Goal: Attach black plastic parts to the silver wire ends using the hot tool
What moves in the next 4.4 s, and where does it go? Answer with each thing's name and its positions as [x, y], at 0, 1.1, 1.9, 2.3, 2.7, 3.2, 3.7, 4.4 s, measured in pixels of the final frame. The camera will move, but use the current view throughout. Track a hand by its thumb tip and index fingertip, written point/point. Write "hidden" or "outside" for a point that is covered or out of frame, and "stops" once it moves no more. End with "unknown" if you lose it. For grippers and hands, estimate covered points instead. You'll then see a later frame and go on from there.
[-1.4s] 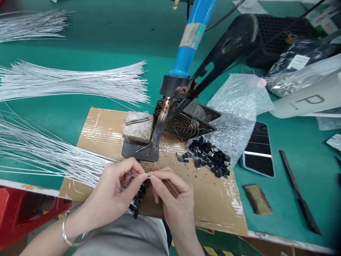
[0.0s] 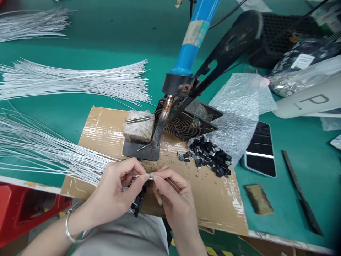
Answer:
thin solder wire: [180, 193] [177, 186] [182, 196] [182, 195] [182, 193] [186, 192] [186, 195] hidden
left hand: [146, 173]/[142, 185] [149, 172]/[147, 184] [145, 173]/[146, 184] [146, 174]/[147, 184] [146, 173]/[148, 181] [147, 176]/[148, 185] [147, 175]/[148, 184] [146, 171]/[147, 180]
right hand: [156, 176]/[152, 181] [170, 174]/[153, 172] [155, 177]/[151, 181] [155, 176]/[152, 181] [157, 178]/[154, 183] [157, 178]/[156, 184] [159, 178]/[155, 184] [176, 174]/[158, 175]

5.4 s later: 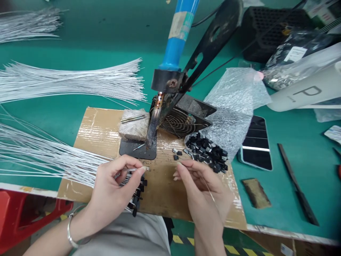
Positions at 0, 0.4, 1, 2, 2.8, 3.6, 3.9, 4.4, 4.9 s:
white wire pair with metal end: [132, 169] [132, 169] [132, 172] [131, 162] [132, 150] stops
thin solder wire: [206, 185] [189, 194] [183, 198] [178, 186] [180, 183] stops
small black plastic cap: hidden [156, 172] [149, 173] [149, 162] [149, 152] stops
left hand: [140, 168]/[142, 172] [141, 168]/[143, 174] [143, 170]/[144, 178] [142, 160]/[142, 166] [142, 149]/[140, 154] stops
right hand: [177, 164]/[179, 162] [157, 167]/[155, 169] [153, 170]/[149, 168] [172, 168]/[169, 183] [161, 160]/[164, 172] stops

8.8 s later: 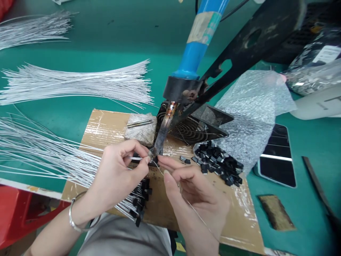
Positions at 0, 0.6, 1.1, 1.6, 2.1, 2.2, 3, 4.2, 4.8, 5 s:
thin solder wire: [187, 201] [186, 203] [185, 204] [184, 203] [183, 201] [183, 201] [182, 202] stops
right hand: [164, 171]/[168, 186] [165, 172]/[167, 187] [164, 173]/[167, 187] [164, 173]/[167, 186] [162, 172]/[166, 185] [162, 172]/[165, 184] [162, 172]/[164, 184] stops

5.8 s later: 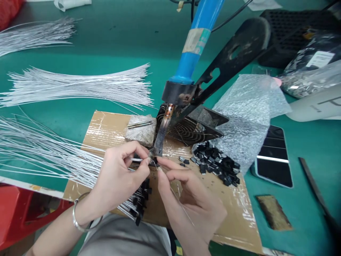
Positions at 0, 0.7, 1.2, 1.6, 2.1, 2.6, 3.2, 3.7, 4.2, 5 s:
right hand: [160, 172]/[161, 182] [160, 172]/[161, 181] [159, 172]/[160, 179] [160, 172]/[160, 179] [159, 172]/[160, 179] [158, 173]/[160, 179] [158, 173]/[160, 179] [160, 169]/[161, 179] [159, 168]/[161, 176] [159, 168]/[161, 175]

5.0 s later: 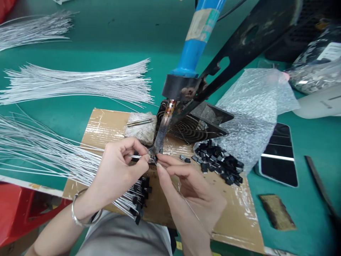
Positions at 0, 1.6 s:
white wire pair with metal end: [136, 156] [135, 170]
thin solder wire: [183, 196] [184, 208]
small black plastic cap: [156, 159] [154, 172]
left hand: [150, 158]/[146, 161] [143, 168]/[140, 173]
right hand: [159, 167]/[161, 175] [161, 181]/[163, 191]

